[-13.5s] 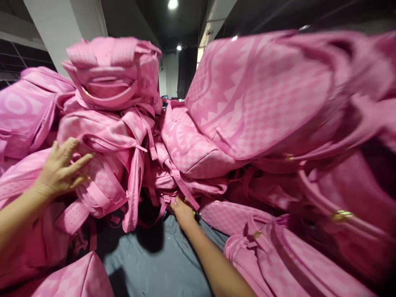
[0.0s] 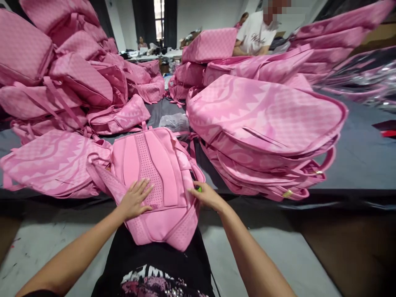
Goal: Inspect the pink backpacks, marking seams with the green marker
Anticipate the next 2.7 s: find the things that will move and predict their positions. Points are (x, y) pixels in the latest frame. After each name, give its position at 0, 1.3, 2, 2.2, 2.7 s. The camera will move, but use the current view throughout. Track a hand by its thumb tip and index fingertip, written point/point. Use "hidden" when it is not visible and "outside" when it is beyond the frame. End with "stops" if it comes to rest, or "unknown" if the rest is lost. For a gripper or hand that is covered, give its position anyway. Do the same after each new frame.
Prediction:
green marker: (200, 189) (189, 183) (193, 175) (190, 175) (188, 173)
pink backpack: (155, 186) (150, 184) (149, 172) (148, 169) (148, 167)
left hand: (152, 209)/(153, 188) (171, 170)/(170, 164) (170, 170)/(167, 166) (171, 168)/(167, 168) (172, 166)/(167, 168)
right hand: (188, 191)/(190, 190) (168, 163)/(171, 170) (182, 169)/(181, 171) (178, 169)/(178, 169) (177, 168)/(177, 169)

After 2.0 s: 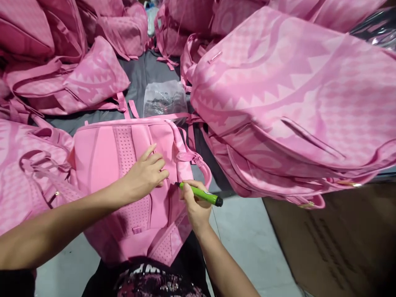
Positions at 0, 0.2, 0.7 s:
green marker: (202, 195) (197, 194) (195, 191)
right hand: (185, 184)/(182, 184) (179, 184)/(178, 182) (176, 182)/(175, 181)

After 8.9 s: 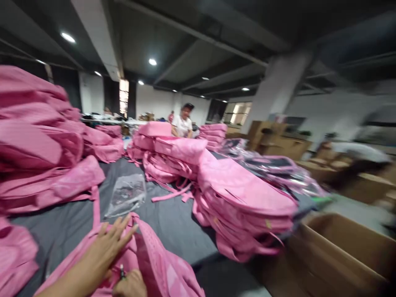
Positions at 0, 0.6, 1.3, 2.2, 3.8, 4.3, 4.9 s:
green marker: hidden (133, 260) (130, 238) (127, 244) (124, 266) (131, 257) (126, 258)
pink backpack: (133, 268) (142, 269) outside (126, 275) (142, 255) (118, 290) (113, 296)
left hand: (116, 269)/(135, 229) (120, 247)/(128, 221) (114, 251)/(130, 217) (114, 250)/(128, 222) unknown

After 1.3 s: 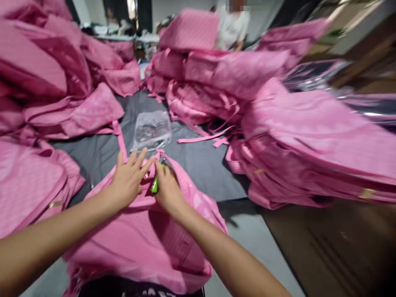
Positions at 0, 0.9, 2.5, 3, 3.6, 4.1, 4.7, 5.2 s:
green marker: (155, 181) (153, 186) (151, 201) (159, 201) (154, 200) (149, 200) (143, 202) (144, 205)
pink backpack: (147, 227) (154, 210) (167, 195) (148, 222) (144, 226) (142, 225) (150, 204) (153, 200)
right hand: (158, 192)/(153, 163) (156, 194)/(152, 164) (138, 200)/(141, 197) (151, 199)/(146, 194) (146, 195)/(143, 193) (143, 195)/(141, 193) (143, 198)/(140, 197) (146, 201)/(143, 200)

